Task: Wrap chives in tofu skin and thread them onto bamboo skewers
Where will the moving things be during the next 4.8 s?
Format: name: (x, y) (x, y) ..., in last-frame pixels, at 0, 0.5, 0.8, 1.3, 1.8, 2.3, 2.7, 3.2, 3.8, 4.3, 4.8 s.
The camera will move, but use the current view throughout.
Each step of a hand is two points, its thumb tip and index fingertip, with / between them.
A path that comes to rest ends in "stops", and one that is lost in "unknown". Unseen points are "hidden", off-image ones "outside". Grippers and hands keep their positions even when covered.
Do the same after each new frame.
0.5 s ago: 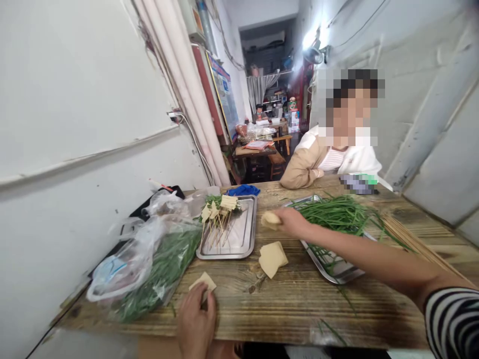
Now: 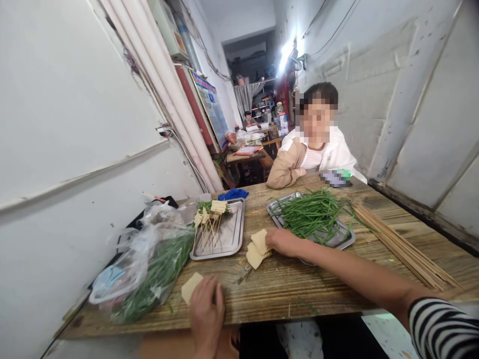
tofu skin sheet: hidden (265, 238) (274, 282) (276, 282) (280, 284) stops
small bunch of chives: hidden hidden hidden hidden hidden (299, 238) (290, 236) (290, 245) (288, 244) (282, 244) (285, 249)
left hand: (221, 286)/(219, 278) (256, 259)/(260, 253) (264, 294)/(267, 275) (276, 310)/(281, 288) (282, 268)/(283, 254) (294, 239)/(295, 248) (279, 239)/(280, 248) (282, 247)/(285, 250) (284, 254)/(289, 251) (280, 252)/(281, 240) (283, 258)/(280, 244)
right hand: (270, 245)/(270, 249) (275, 234)/(269, 235) (286, 306)/(284, 303) (301, 223)/(301, 225) (303, 226)/(305, 229) (310, 234)/(311, 236) (305, 234)/(301, 227) (299, 253)/(303, 252) (299, 244)/(301, 245) (281, 235)/(282, 239) (286, 242)/(287, 247)

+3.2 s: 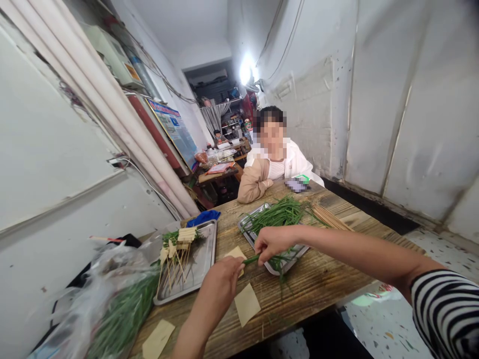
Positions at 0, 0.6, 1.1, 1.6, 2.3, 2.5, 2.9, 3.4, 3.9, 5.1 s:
small bunch of chives: (251, 259) (249, 259) (241, 261) (245, 265) (231, 271) (233, 265) (238, 285) (244, 307) (245, 307) hidden
left hand: (242, 264)/(248, 266) (245, 271)/(253, 266) (241, 270)/(244, 257) (244, 275)/(244, 261) (239, 264)/(241, 274) (235, 269)/(236, 282) (238, 292)/(240, 305) (236, 320)/(245, 308) (238, 318)/(247, 306) (241, 309)/(247, 308)
right hand: (260, 265)/(265, 263) (258, 257)/(261, 257) (236, 253)/(241, 256) (242, 259)/(244, 264) (230, 255)/(236, 261) (234, 259)/(235, 263) (241, 295)/(231, 289) (247, 307)/(247, 305) (253, 318)/(251, 305) (250, 308)/(250, 307)

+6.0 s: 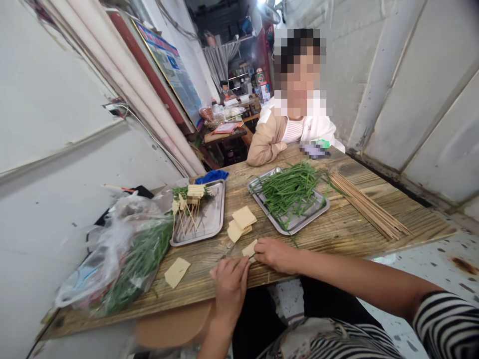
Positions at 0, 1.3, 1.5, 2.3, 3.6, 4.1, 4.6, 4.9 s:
left hand: (247, 265)/(250, 258) (251, 259)/(254, 256) (251, 260)/(255, 258) (249, 256)/(254, 259) (240, 259)/(242, 266) (249, 259)/(252, 257) (249, 256)/(253, 261) (249, 256)/(253, 256)
right hand: (255, 263)/(259, 262) (254, 257)/(258, 256) (255, 257)/(256, 257) (253, 257)/(257, 256) (256, 257)/(258, 257) (256, 257)/(260, 257) (252, 253)/(252, 252) (252, 255)/(259, 255)

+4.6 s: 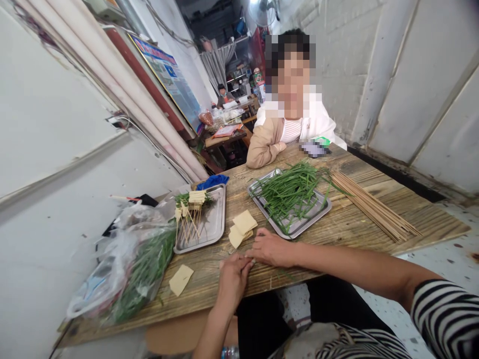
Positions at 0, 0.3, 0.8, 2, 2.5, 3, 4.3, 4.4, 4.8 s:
tofu skin sheet: (251, 260) (250, 256) (250, 257) (253, 249) stops
left hand: (251, 262)/(256, 267) (251, 262)/(255, 261) (248, 261)/(254, 263) (249, 256)/(253, 251) (250, 259)/(253, 251) (249, 257)/(253, 251) (250, 254)/(254, 249) (250, 255)/(254, 249) (250, 254)/(254, 254)
right hand: (254, 259)/(255, 258) (254, 261)/(261, 260) (254, 257)/(258, 255) (266, 237)/(266, 235) (372, 201)/(376, 207) unknown

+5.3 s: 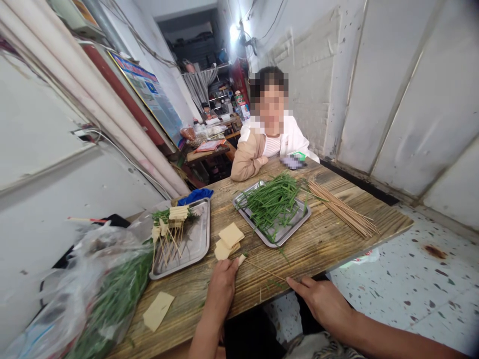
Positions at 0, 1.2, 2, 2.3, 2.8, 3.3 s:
tofu skin sheet: (240, 259) (240, 259) (250, 246) (251, 251) stops
bamboo skewer: (268, 271) (259, 267) (273, 248) stops
tofu skin sheet: hidden hidden hidden hidden (226, 233) (212, 285)
left hand: (238, 266)/(242, 264) (237, 267)/(244, 260) (250, 255)/(251, 244) (248, 264)/(246, 251) (213, 296)/(212, 281) (214, 310)/(213, 292)
right hand: (310, 293)/(288, 279) (288, 281)/(271, 269) (289, 255)/(290, 258) (268, 231)/(272, 234) (237, 231)/(238, 234) (220, 304)/(223, 300)

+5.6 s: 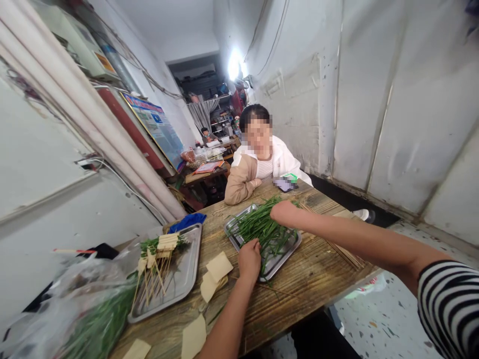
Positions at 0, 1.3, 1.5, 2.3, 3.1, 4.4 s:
small bunch of chives: (263, 228) (258, 228) (260, 231) (262, 253) (246, 260) hidden
left hand: (257, 243)/(260, 240) (257, 227)/(263, 224) (257, 225)/(263, 220) (268, 249)/(265, 260) (222, 261)/(225, 248) (207, 304)/(206, 319)
right hand: (277, 219)/(276, 220) (254, 229)/(260, 228) (252, 226)/(258, 225) (268, 253)/(254, 245) (255, 255)/(258, 260) (206, 319)/(187, 316)

